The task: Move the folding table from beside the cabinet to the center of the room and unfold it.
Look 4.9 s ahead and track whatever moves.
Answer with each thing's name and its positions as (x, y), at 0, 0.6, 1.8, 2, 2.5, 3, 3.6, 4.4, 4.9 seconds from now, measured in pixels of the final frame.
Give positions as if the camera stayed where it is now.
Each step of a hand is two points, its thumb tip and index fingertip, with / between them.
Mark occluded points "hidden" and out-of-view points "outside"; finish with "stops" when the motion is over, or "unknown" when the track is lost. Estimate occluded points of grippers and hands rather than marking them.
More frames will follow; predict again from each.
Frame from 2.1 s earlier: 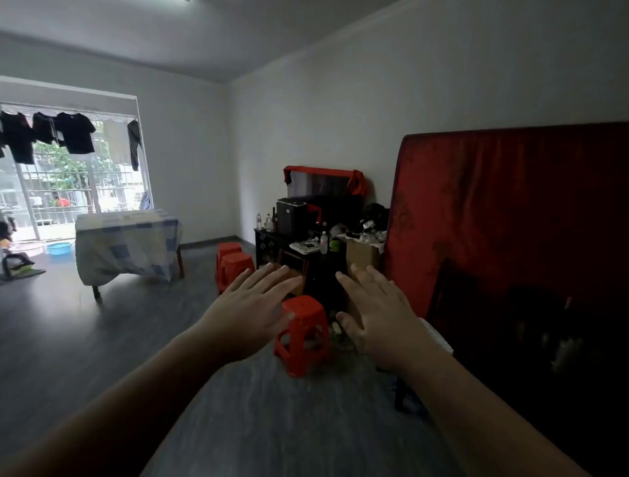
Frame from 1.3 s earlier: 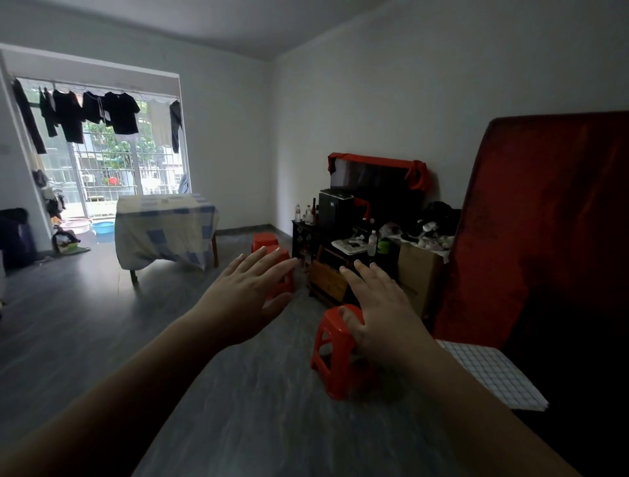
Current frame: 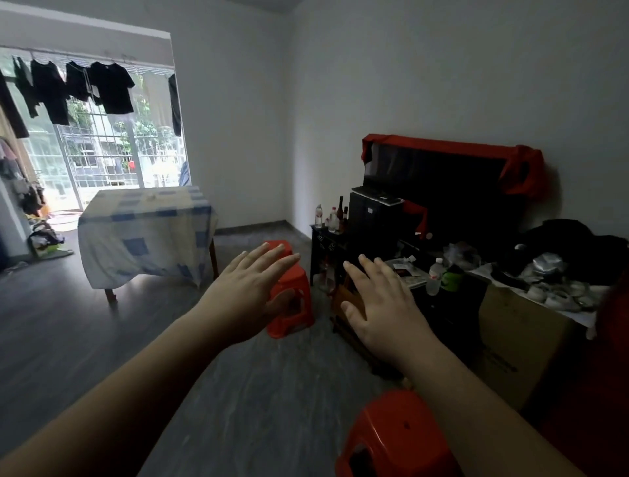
wooden folding table: (346, 307) (346, 307) (346, 307) (346, 307) (346, 307) (359, 316) (343, 303) (290, 266) (237, 275)
left hand: (294, 289)/(297, 248) (277, 227)/(284, 209) (317, 218)/(324, 218) (329, 234)/(335, 231) (351, 278)/(360, 272) (359, 283)/(358, 282) (337, 269)/(335, 267) (278, 226)/(274, 224) (216, 227)/(210, 228)
right hand: (344, 296)/(349, 255) (311, 239)/(320, 221) (329, 235)/(337, 231) (340, 246)/(348, 242) (364, 286)/(371, 280) (367, 290)/(371, 292) (348, 275)/(350, 278) (297, 230)/(299, 231) (240, 228)/(246, 229)

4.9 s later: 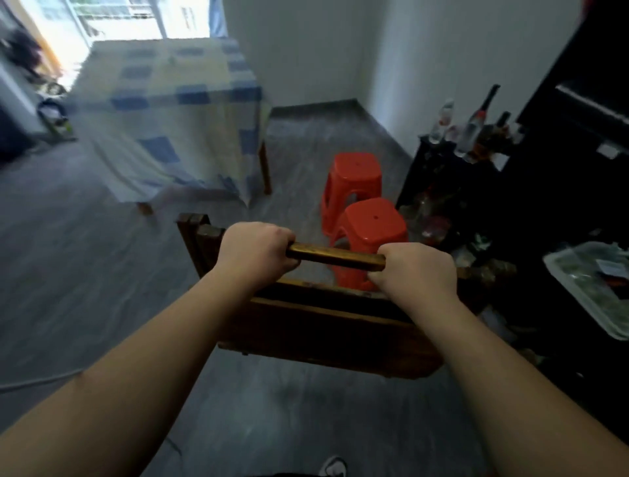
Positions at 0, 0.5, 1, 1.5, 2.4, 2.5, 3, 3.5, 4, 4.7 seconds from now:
wooden folding table: (329, 310) (88, 417) (59, 440) (96, 394) (130, 386) (134, 378) (133, 377) (134, 387) (131, 412) (151, 427)
left hand: (301, 253)/(284, 252) outside outside (61, 414)/(52, 424) (116, 400)/(126, 402) (122, 393)/(132, 394) (126, 392)/(134, 392) (111, 454)/(120, 432) outside/(114, 449) outside/(130, 463)
right hand: (368, 264)/(387, 272) (105, 365)/(118, 366) (68, 396)/(74, 395) (114, 367)/(107, 348) (122, 360)/(118, 359) (125, 354)/(124, 353) (128, 393)/(132, 383) (116, 452)/(126, 423) outside/(131, 437) (151, 473)/(146, 451)

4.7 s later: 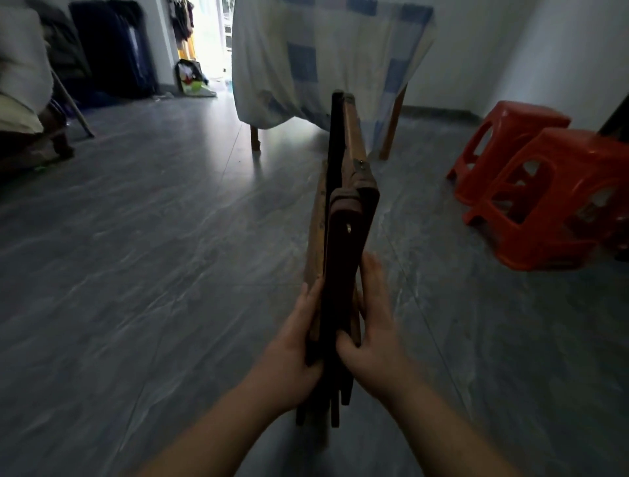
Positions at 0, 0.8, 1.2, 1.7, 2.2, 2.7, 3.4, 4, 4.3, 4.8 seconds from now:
wooden folding table: (339, 251) (331, 239) (330, 213) (340, 136) (346, 111) (375, 92) (413, 90) (397, 90) (394, 70) (372, 63)
left hand: (332, 344)/(319, 276) (261, 328)/(267, 270) (215, 305)/(230, 239) (217, 220)/(240, 164) (156, 136)/(196, 81) (170, 99)/(222, 73) (278, 121)/(311, 107) (231, 126)/(259, 115) (224, 74)/(261, 75) (275, 95)/(292, 81)
right hand: (339, 327)/(365, 253) (373, 334)/(386, 267) (422, 316)/(427, 253) (440, 234)/(435, 185) (504, 191)/(475, 136) (562, 162)/(534, 102) (585, 149)/(549, 96) (565, 134)/(514, 103) (540, 136)/(492, 94) (469, 163)/(429, 99)

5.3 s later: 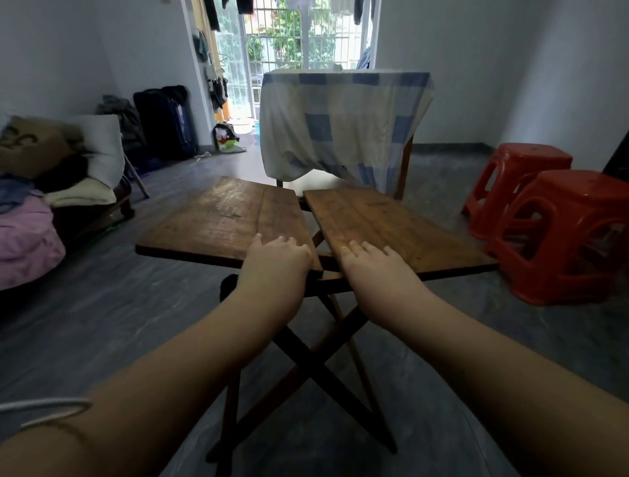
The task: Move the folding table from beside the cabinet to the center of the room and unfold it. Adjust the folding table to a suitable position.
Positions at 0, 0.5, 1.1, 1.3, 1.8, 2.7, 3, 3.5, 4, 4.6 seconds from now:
wooden folding table: (313, 228) (287, 257) (288, 270) (283, 276) (295, 303) (296, 309) (299, 315) (296, 319) (302, 363) (300, 412)
left hand: (298, 273)/(307, 255) (268, 314)/(288, 283) (284, 330)/(286, 289) (266, 354)/(275, 306) (276, 436)/(288, 380) (279, 430)/(289, 371) (272, 439)/(284, 379) (250, 460)/(278, 377) outside outside
right hand: (357, 284)/(342, 238) (321, 306)/(310, 267) (307, 332)/(300, 284) (289, 354)/(284, 302) (299, 440)/(303, 375) (328, 429)/(309, 367) (326, 443)/(307, 376) (335, 453)/(310, 375) outside outside

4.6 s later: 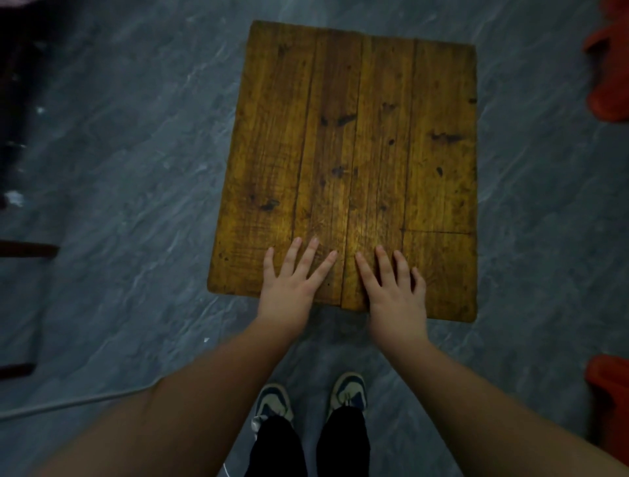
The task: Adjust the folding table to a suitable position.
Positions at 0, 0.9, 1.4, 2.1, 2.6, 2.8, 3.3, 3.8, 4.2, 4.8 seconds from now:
wooden folding table: (351, 167) (357, 178) (357, 178) (357, 178) (357, 179) (356, 180) (370, 182) (436, 185) (450, 184) (461, 183)
left hand: (304, 295)/(332, 246) (277, 233)/(300, 206) (215, 139)/(250, 128) (256, 115)/(304, 101) (234, 113)/(284, 103) (235, 117)/(286, 107) (252, 124)/(302, 115) (323, 133)/(373, 125) (339, 137)/(385, 128) (353, 139)/(400, 130)
right hand: (373, 309)/(363, 252) (336, 281)/(351, 240) (255, 232)/(296, 211) (245, 166)/(291, 165) (227, 165)/(271, 191) (227, 168)/(270, 191) (246, 180)/(289, 199) (322, 189)/(368, 209) (338, 195)/(385, 213) (354, 197)/(403, 217)

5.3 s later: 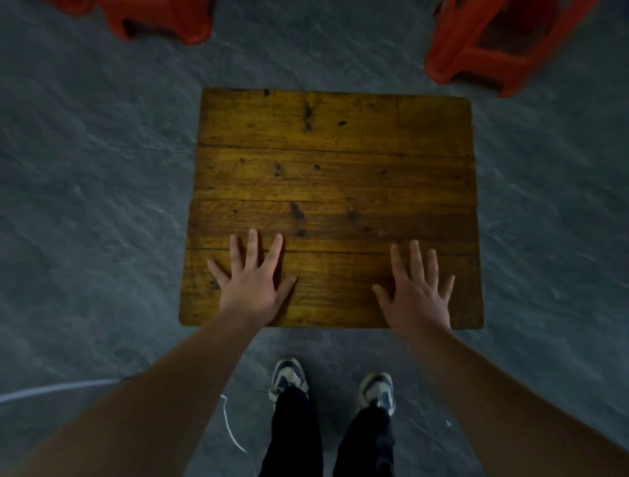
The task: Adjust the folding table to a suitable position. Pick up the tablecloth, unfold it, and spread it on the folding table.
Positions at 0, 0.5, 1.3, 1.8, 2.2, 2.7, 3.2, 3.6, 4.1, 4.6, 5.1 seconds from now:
left hand: (296, 272)/(278, 234) (287, 275)/(274, 232) (263, 299)/(226, 254) (255, 302)/(220, 250) (253, 303)/(219, 251) (298, 296)/(286, 253) (307, 287)/(293, 247) (240, 311)/(219, 202) unknown
right hand: (375, 283)/(398, 244) (363, 283)/(390, 247) (402, 302)/(446, 260) (400, 304)/(447, 261) (398, 307)/(446, 265) (380, 306)/(397, 263) (376, 298)/(388, 259) (491, 294)/(526, 184) unknown

